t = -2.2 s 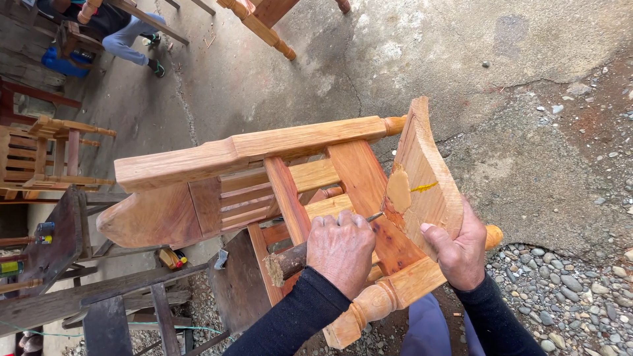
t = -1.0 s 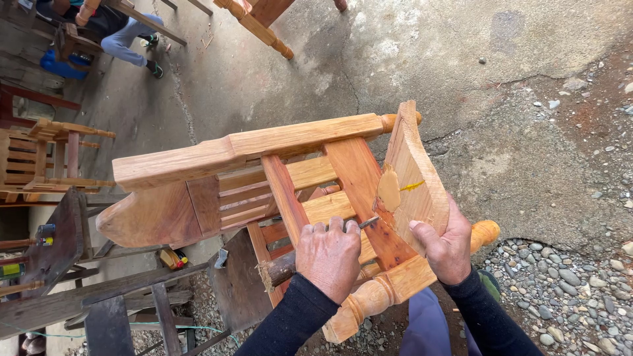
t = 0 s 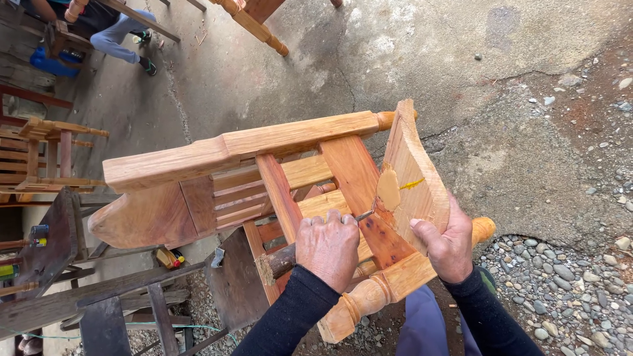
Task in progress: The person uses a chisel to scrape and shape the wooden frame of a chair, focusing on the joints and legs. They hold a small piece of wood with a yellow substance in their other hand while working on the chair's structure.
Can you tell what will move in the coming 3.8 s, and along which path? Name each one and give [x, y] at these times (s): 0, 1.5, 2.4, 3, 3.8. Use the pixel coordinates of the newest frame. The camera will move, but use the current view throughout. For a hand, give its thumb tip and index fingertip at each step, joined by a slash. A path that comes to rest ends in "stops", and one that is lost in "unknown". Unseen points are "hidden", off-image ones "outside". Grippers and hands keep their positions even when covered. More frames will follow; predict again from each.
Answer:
wooden-handled chisel: [312, 248] [253, 205] [280, 181] [293, 200] [293, 201]
curved wood scrap with yellow putty: [412, 180] [426, 218] [419, 215] [415, 216] [413, 215]
left hand: [345, 236]/[342, 234] [280, 201]/[296, 186] [303, 183]/[317, 174] [320, 206]/[328, 195] [322, 205]/[329, 194]
right hand: [418, 222]/[424, 186] [441, 247]/[437, 220] [425, 246]/[427, 218] [422, 248]/[423, 221] [421, 248]/[422, 221]

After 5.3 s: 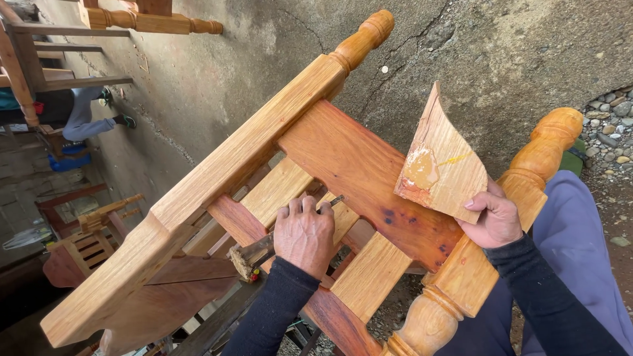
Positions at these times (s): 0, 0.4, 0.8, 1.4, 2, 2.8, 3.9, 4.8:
wooden-handled chisel: [282, 238] [290, 233] [285, 240] [282, 232] [292, 226] [310, 260] [328, 278] [330, 274]
left hand: [322, 229]/[319, 209] [326, 223]/[321, 219] [325, 227]/[320, 220] [326, 222]/[319, 223] [332, 220]/[328, 223] [348, 252]/[356, 231] [363, 278]/[371, 248] [372, 273]/[370, 254]

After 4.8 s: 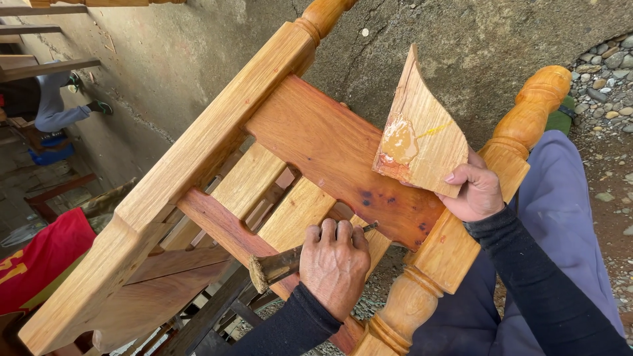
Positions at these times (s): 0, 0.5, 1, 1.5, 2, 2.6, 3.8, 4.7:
wooden-handled chisel: [309, 255] [307, 235] [329, 189] [331, 185] [335, 189] [337, 195] [248, 212] outside
curved wood scrap with yellow putty: [422, 135] [422, 136] [421, 135] [422, 134] [423, 136] [423, 138] [431, 141] [509, 145]
left hand: [352, 252]/[349, 233] [352, 241]/[348, 229] [361, 227]/[356, 225] [362, 226]/[355, 229] [367, 227]/[358, 229] [371, 234]/[360, 234] [303, 224]/[306, 212] [239, 341]/[235, 309]
right hand: [455, 179]/[436, 135] [454, 178]/[434, 134] [453, 176]/[434, 132] [456, 176]/[434, 132] [456, 179]/[435, 134] [456, 181]/[434, 134] [460, 188]/[437, 134] [529, 156]/[509, 150]

